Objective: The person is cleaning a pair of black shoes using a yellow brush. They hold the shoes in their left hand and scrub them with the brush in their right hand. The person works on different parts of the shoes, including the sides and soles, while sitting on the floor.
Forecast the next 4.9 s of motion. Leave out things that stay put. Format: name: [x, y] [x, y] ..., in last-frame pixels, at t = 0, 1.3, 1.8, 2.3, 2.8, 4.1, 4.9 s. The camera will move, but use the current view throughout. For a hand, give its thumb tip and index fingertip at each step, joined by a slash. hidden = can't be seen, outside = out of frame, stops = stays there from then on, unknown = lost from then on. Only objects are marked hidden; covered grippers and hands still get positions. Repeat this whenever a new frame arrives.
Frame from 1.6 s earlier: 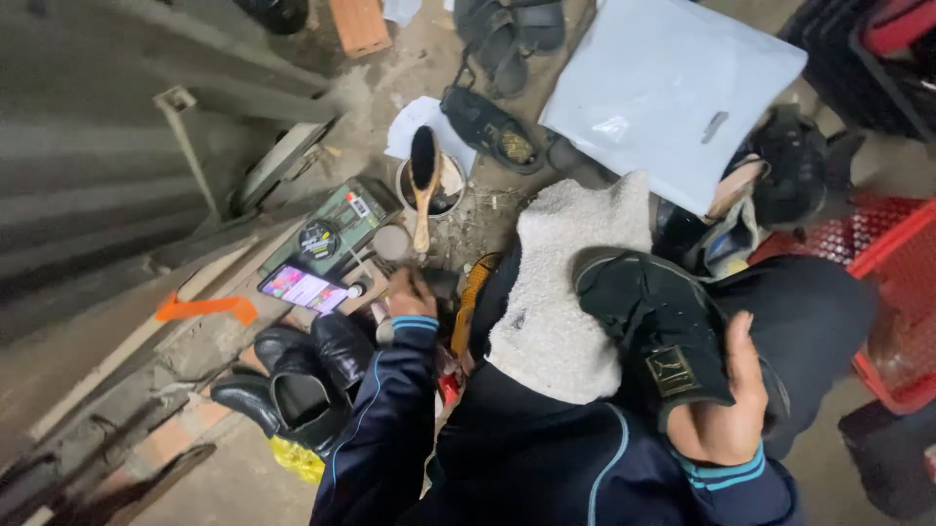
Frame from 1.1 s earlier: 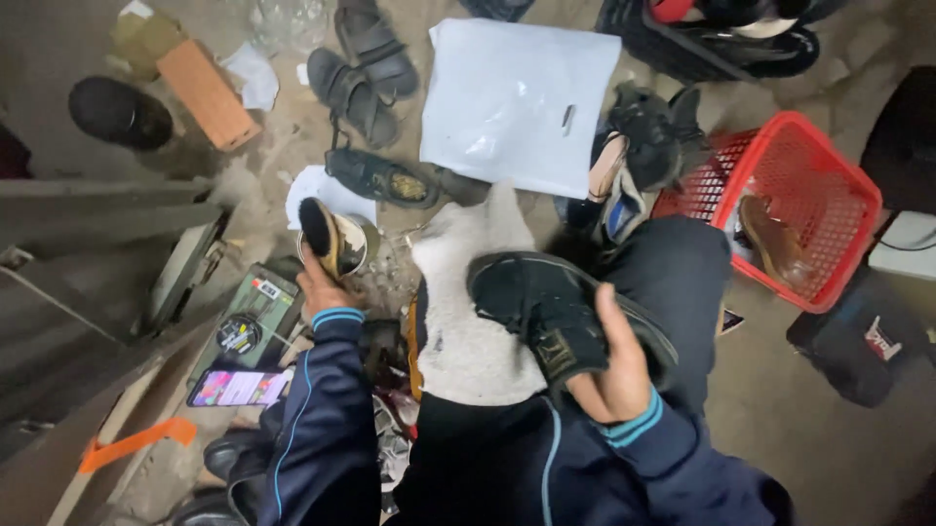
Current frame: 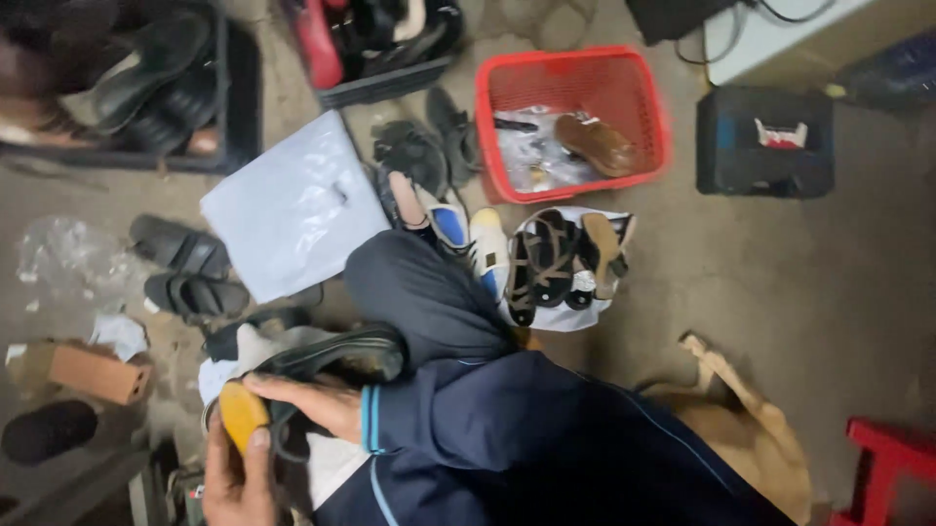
yellow wooden shoe brush: [244, 416] [249, 417] [271, 410] [234, 434] [233, 468] [264, 473] [253, 472]
black sneaker: [325, 365] [308, 391] [313, 391] [315, 391] [322, 430] [359, 405] [306, 391]
left hand: [260, 433]/[226, 406] [259, 439]/[213, 430] [283, 435]/[251, 429] [245, 453]/[200, 449] [245, 493]/[199, 488] [268, 509]/[226, 490] [262, 504]/[218, 488]
right hand: [347, 307]/[327, 332] [266, 345]/[244, 361] [283, 335]/[249, 370] [273, 373]/[283, 363] [241, 502]/[277, 451] [327, 462]/[300, 460] [301, 402]/[291, 376]

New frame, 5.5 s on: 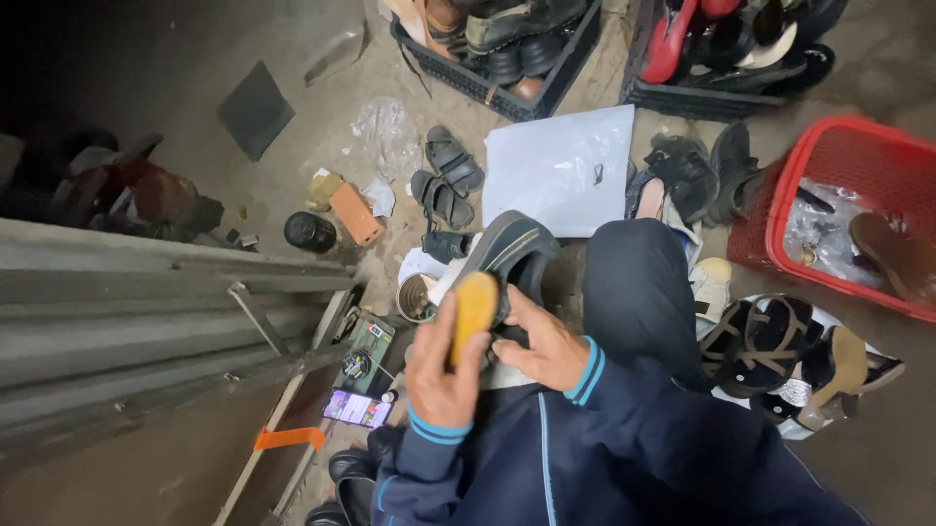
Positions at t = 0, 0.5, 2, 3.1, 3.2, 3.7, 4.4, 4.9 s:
yellow wooden shoe brush: [474, 307] [454, 319] [445, 319] [431, 309] [469, 328] [452, 325] [425, 302] [435, 321]
black sneaker: [509, 263] [490, 364] [516, 286] [466, 298] [453, 287] [474, 297] [480, 315] [480, 323]
left hand: [480, 338]/[445, 299] [453, 348]/[430, 309] [452, 347]/[422, 314] [439, 332]/[411, 305] [475, 358]/[449, 322] [458, 351]/[437, 324] [430, 328]/[405, 300] [442, 346]/[418, 318]
right hand: [497, 340]/[478, 287] [489, 347]/[470, 329] [469, 352]/[465, 323] [483, 374]/[468, 316] [480, 365]/[475, 300] [488, 350]/[494, 296] [490, 349]/[496, 322] [498, 353]/[492, 346]

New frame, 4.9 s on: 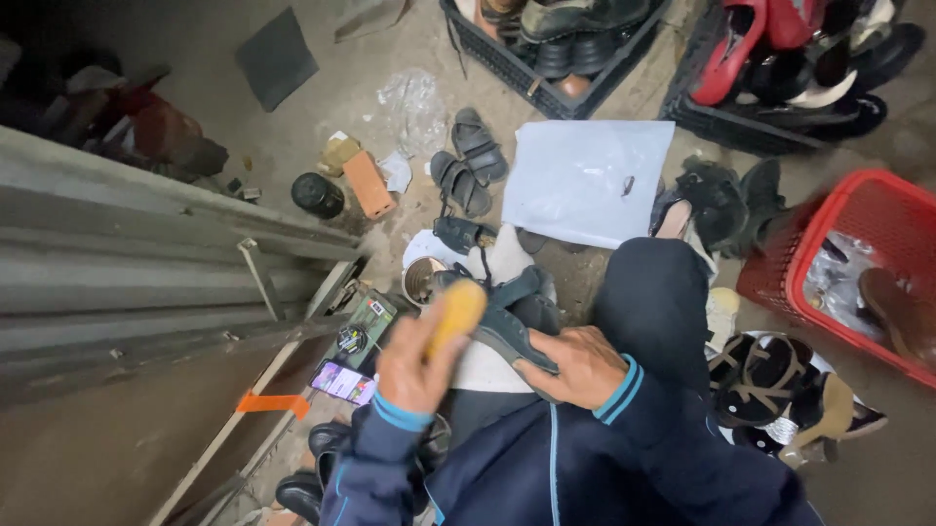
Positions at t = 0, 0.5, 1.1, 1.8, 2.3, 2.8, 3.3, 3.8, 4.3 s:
yellow wooden shoe brush: [459, 311] [463, 308] [499, 337] [481, 318] [449, 306] [422, 294] [430, 303] [454, 309] [445, 306]
black sneaker: [506, 321] [502, 313] [489, 299] [509, 312] [507, 318] [513, 325] [515, 344] [540, 332] [543, 314]
left hand: [462, 338]/[442, 305] [467, 332]/[445, 297] [497, 368]/[476, 322] [483, 348]/[459, 306] [453, 335]/[425, 301] [425, 319]/[402, 290] [434, 330]/[412, 298] [458, 330]/[435, 300] [442, 323]/[426, 301]
right hand: [522, 356]/[514, 347] [525, 356]/[503, 341] [507, 346]/[515, 297] [545, 278]/[481, 280] [539, 287]/[481, 284] [474, 289]/[460, 327] [473, 389]/[473, 379] [479, 358]/[487, 359] [520, 320]/[513, 316]

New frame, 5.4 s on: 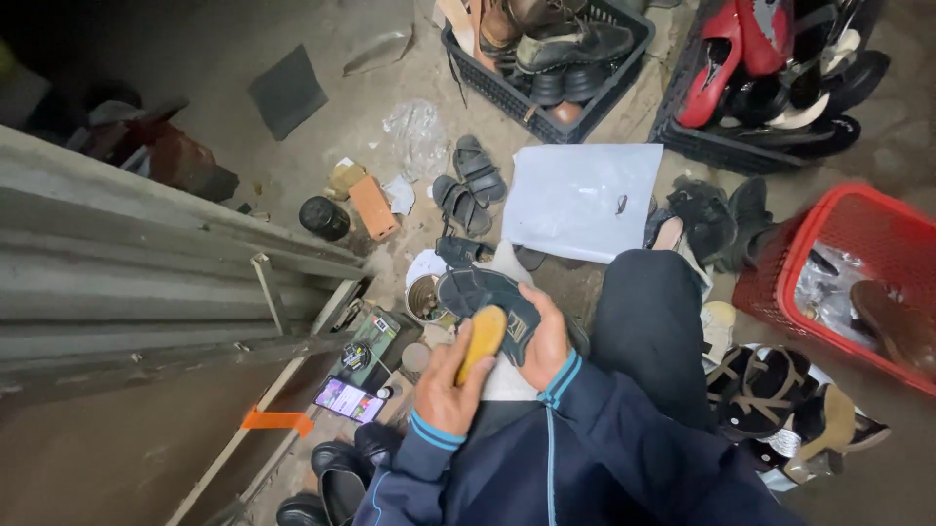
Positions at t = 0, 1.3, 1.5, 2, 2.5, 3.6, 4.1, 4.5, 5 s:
yellow wooden shoe brush: [484, 335] [456, 292] [475, 305] [478, 316] [450, 308] [461, 311] [453, 308] [490, 318] [458, 297]
black sneaker: [497, 304] [500, 304] [502, 299] [501, 297] [496, 303] [500, 313] [551, 314] [593, 310] [565, 317]
left hand: [491, 364]/[469, 327] [460, 312]/[437, 287] [481, 330]/[460, 296] [486, 341]/[464, 306] [458, 331]/[431, 300] [470, 334]/[443, 303] [460, 328]/[433, 302] [504, 340]/[477, 303] [464, 322]/[443, 292]
right hand: [517, 284]/[492, 285] [512, 263]/[492, 282] [519, 279]/[503, 295] [520, 277]/[500, 289] [506, 271]/[481, 284] [494, 296]/[480, 319] [501, 317]/[511, 322] [560, 323]/[553, 316] [532, 335]/[530, 329]

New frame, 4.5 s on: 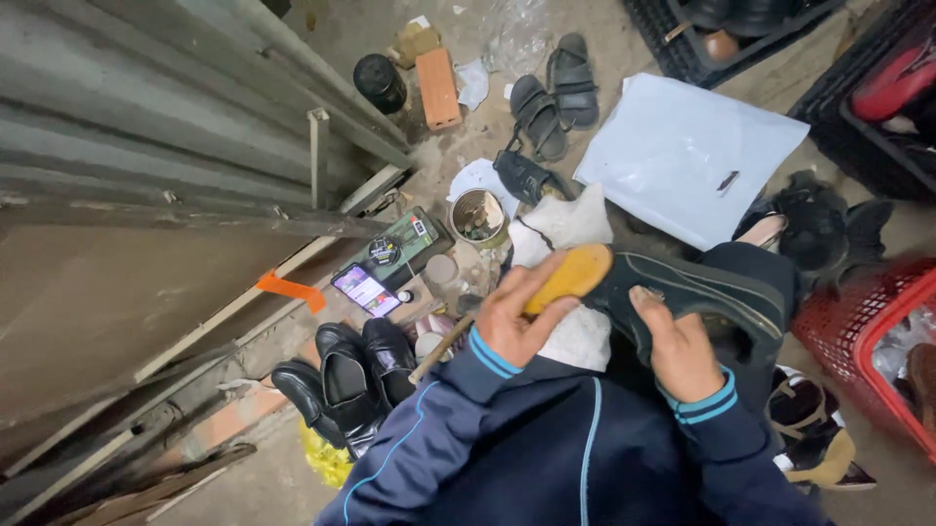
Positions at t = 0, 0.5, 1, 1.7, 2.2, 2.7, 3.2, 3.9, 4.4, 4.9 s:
yellow wooden shoe brush: [575, 275] [547, 239] [544, 247] [507, 267] [529, 233] [527, 311] [486, 344] [493, 282] [525, 255] [527, 143]
black sneaker: [684, 300] [648, 296] [637, 291] [550, 275] [545, 305] [545, 330] [522, 370] [526, 348] [542, 328] [617, 200]
left hand: [581, 303]/[567, 253] [545, 269]/[531, 227] [546, 270]/[528, 234] [502, 291]/[494, 248] [521, 270]/[502, 217] [508, 341]/[507, 283] [477, 379]/[462, 322] [489, 318]/[467, 263] [518, 287]/[500, 240] [521, 176]/[503, 126]
right hand: [641, 301]/[631, 288] [606, 303]/[601, 294] [596, 307]/[599, 289] [552, 293]/[611, 291] [611, 248]/[571, 229] [608, 265]/[549, 246] [566, 351]/[510, 286] [532, 359]/[532, 279] [547, 308]/[543, 252] [609, 266]/[614, 215]

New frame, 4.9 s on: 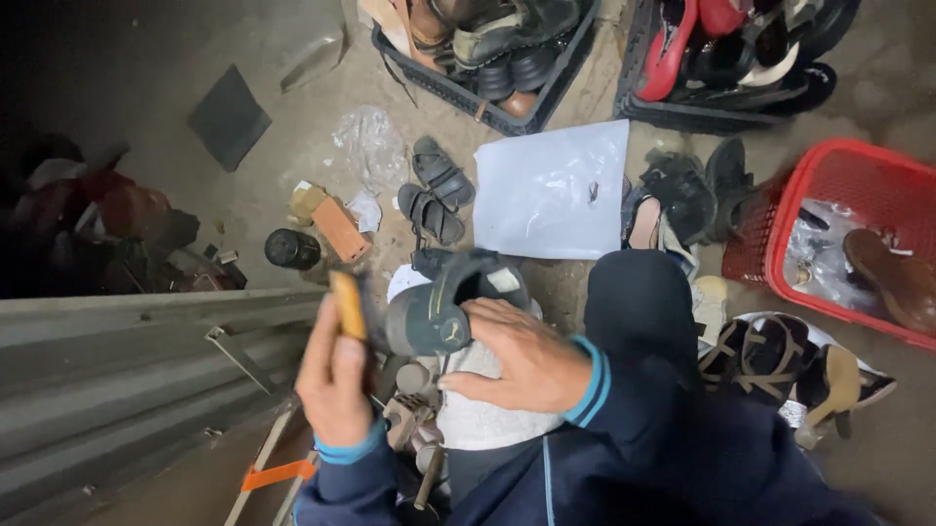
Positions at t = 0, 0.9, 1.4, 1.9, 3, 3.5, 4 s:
yellow wooden shoe brush: [351, 307] [380, 305] [401, 381] [416, 399] hidden hidden [414, 431]
black sneaker: [453, 304] [479, 343] [535, 203] [626, 155] [618, 196] stops
black sneaker: [434, 262] [434, 262] [434, 262] [434, 262] [434, 262] [452, 268] [458, 264]
left hand: [352, 340]/[330, 301] [389, 346]/[364, 313] [410, 406]/[383, 370] [427, 415]/[391, 394] unknown
right hand: [442, 382]/[434, 334] [491, 443]/[500, 407] [558, 325]/[597, 299] [624, 242]/[640, 204] [485, 295]/[491, 285] [489, 302]/[479, 287] [468, 268]/[468, 259]

